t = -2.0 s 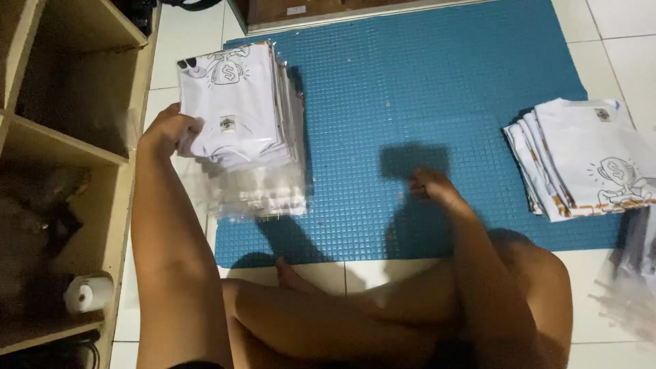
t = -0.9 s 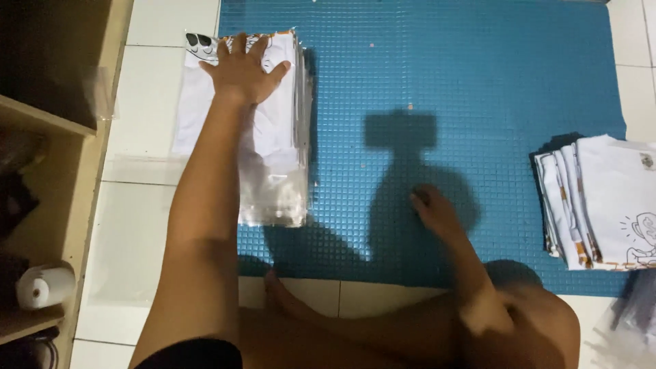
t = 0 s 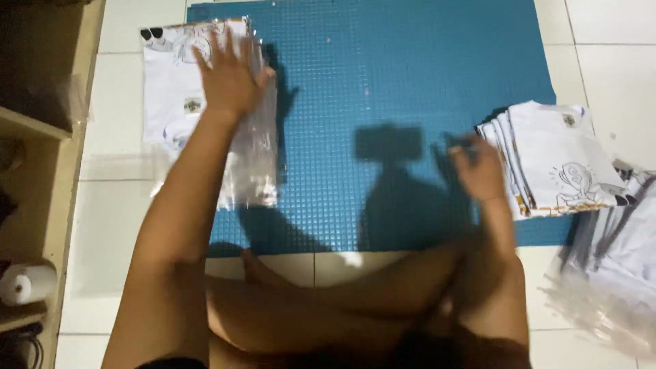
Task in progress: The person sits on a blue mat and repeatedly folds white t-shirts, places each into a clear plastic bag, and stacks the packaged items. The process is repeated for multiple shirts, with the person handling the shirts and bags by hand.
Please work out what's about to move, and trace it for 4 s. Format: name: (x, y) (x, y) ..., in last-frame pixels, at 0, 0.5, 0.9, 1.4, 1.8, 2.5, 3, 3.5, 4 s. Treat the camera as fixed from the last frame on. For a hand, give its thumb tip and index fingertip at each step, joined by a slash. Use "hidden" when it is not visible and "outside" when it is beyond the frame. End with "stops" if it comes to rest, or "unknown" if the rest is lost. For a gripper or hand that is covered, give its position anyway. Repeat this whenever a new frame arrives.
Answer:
folded white printed t-shirt: (564, 156) (564, 156) (557, 157) (563, 164) (464, 155) (352, 169) (359, 184) (360, 185) (364, 194)
left hand: (273, 66)/(245, 33) (378, 244)/(376, 215) (521, 214)/(514, 198) (542, 194)/(520, 200) (424, 151)/(430, 150) (331, 199)/(318, 193) (327, 209)/(315, 204) (333, 226)/(325, 225) (331, 234)/(322, 230)
right hand: (454, 147)/(461, 137) (556, 166)/(565, 173) (581, 194)/(580, 202) (595, 180)/(597, 183) (502, 179)/(499, 162) (388, 191)/(398, 187) (387, 206)/(395, 205) (395, 200)/(405, 203) (396, 219)/(416, 223)

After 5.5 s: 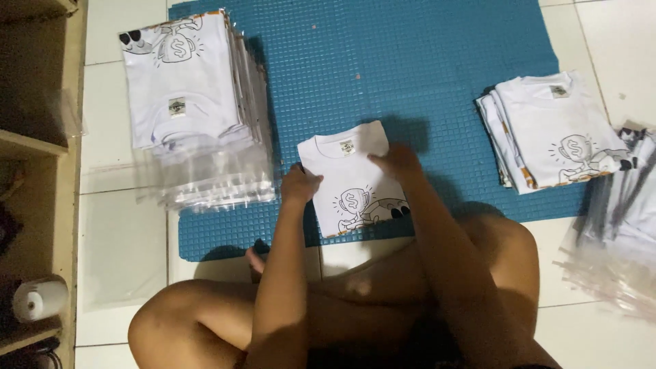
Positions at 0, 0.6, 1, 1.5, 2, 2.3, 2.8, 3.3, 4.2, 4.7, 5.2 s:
folded white printed t-shirt: (353, 179) (345, 195) (369, 148) (360, 141) (344, 166) (346, 159) (359, 163) stops
clear plastic bag: (123, 241) (123, 241) (123, 241) (123, 241) (123, 241) (123, 241) (123, 241) (123, 241) (122, 240) (132, 236) (125, 218)
left hand: (322, 176)/(301, 173) (325, 208)/(310, 198) (302, 175)/(296, 174) (332, 190)/(332, 197) (324, 189)/(306, 179) (319, 197)/(313, 191) (332, 201)/(321, 190) (141, 228)/(133, 228) (136, 251)/(127, 252) (124, 259)/(126, 262) (99, 259)/(89, 251)
right hand: (366, 158)/(384, 152) (375, 179)/(371, 184) (378, 181)/(381, 167) (391, 159)/(409, 161) (368, 187)/(373, 192) (392, 176)/(396, 175) (391, 181)/(404, 178) (402, 175)/(405, 183) (401, 177)/(400, 184) (402, 167)/(405, 164) (394, 170)/(399, 166)

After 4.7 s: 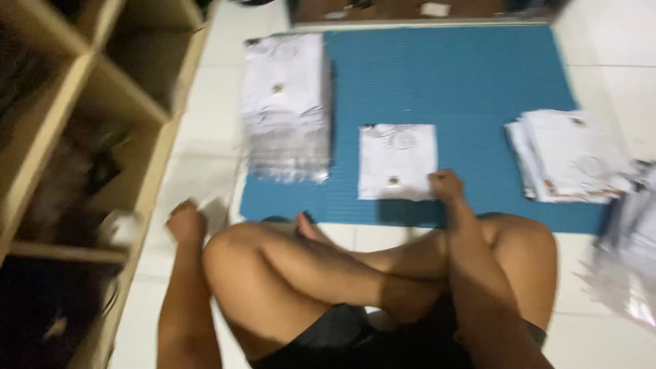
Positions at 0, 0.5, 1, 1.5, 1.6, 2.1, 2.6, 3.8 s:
clear plastic bag: (201, 195) (202, 177) (214, 179) (349, 130) (396, 140) (407, 201) (392, 176) (392, 152)
left hand: (192, 210)/(192, 213) (179, 201)/(174, 193) (172, 172)/(162, 169) (316, 156)/(302, 156) (350, 169)/(345, 165) (350, 193)/(363, 187) (352, 183)/(356, 172) (379, 189)/(381, 189)
right hand: (431, 176)/(434, 177) (425, 175)/(429, 175) (424, 177)/(429, 176) (429, 161)/(417, 176) (444, 150)/(406, 169) (463, 149)/(422, 145) (420, 180)/(421, 183) (433, 156)/(424, 170)

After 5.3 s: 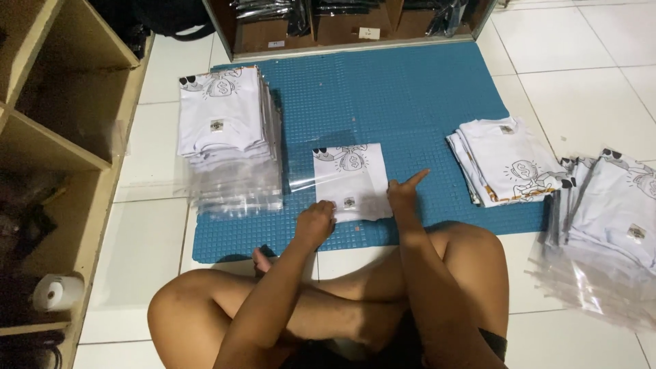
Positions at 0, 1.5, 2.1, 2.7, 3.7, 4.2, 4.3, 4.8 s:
folded white printed t-shirt: (351, 182) (350, 185) (377, 192) (377, 193) (368, 191) (348, 196) (349, 197) (360, 194)
left hand: (334, 220)/(332, 211) (325, 213)/(327, 210) (328, 208)/(328, 207) (329, 221)/(334, 201) (330, 213)/(316, 201) (324, 213)/(318, 206) (325, 213)/(318, 206) (320, 208)/(317, 203)
right hand: (395, 184)/(430, 172) (378, 194)/(386, 196) (407, 195)/(419, 192) (396, 194)/(412, 186) (365, 198)/(380, 181) (338, 217)/(357, 191) (331, 222)/(356, 193) (375, 194)/(383, 176)

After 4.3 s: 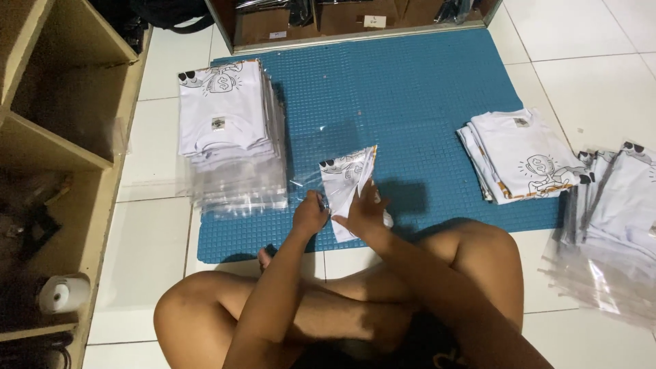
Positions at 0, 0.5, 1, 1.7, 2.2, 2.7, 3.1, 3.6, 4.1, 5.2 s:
folded white printed t-shirt: (352, 193) (363, 189) (392, 170) (396, 169) (396, 172) (399, 165) (403, 156) (365, 203) (361, 219) (367, 194)
left hand: (327, 210)/(320, 202) (322, 204)/(319, 199) (326, 204)/(323, 199) (333, 210)/(319, 198) (334, 212)/(318, 198) (334, 213)/(318, 198) (334, 214)/(317, 195) (334, 214)/(318, 197) (314, 192)/(315, 188) (326, 191)/(329, 185)
right hand: (333, 219)/(359, 189) (379, 189)/(386, 170) (373, 188)/(386, 176) (380, 190)/(396, 169) (380, 192)/(388, 171) (399, 187)/(404, 167) (406, 171)/(404, 161) (390, 213)/(378, 203) (373, 226)/(363, 218) (374, 205)/(363, 191)

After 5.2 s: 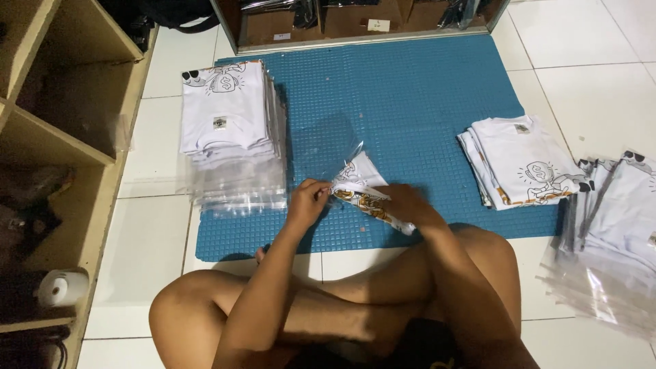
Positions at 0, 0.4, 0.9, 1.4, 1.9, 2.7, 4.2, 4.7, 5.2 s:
folded white printed t-shirt: (369, 195) (367, 203) (361, 208) (352, 192) (353, 182) (363, 172) (385, 150) (402, 141) (359, 180)
clear plastic bag: (333, 169) (331, 160) (330, 165) (334, 165) (338, 153) (364, 162) (385, 153) (402, 148) (373, 184)
left hand: (328, 191)/(332, 184) (325, 191)/(331, 186) (328, 186)/(331, 183) (355, 199)/(359, 194) (369, 209)/(372, 210) (344, 189)/(324, 162) (381, 209)/(382, 185) (397, 232)/(401, 202) (301, 184)/(323, 188)
right hand: (376, 205)/(365, 191) (365, 208)/(363, 196) (364, 216)/(354, 205) (360, 210)/(358, 200) (359, 196)/(357, 180) (369, 177)/(361, 168) (386, 178)/(392, 161) (392, 169)/(399, 161) (368, 195)/(372, 183)

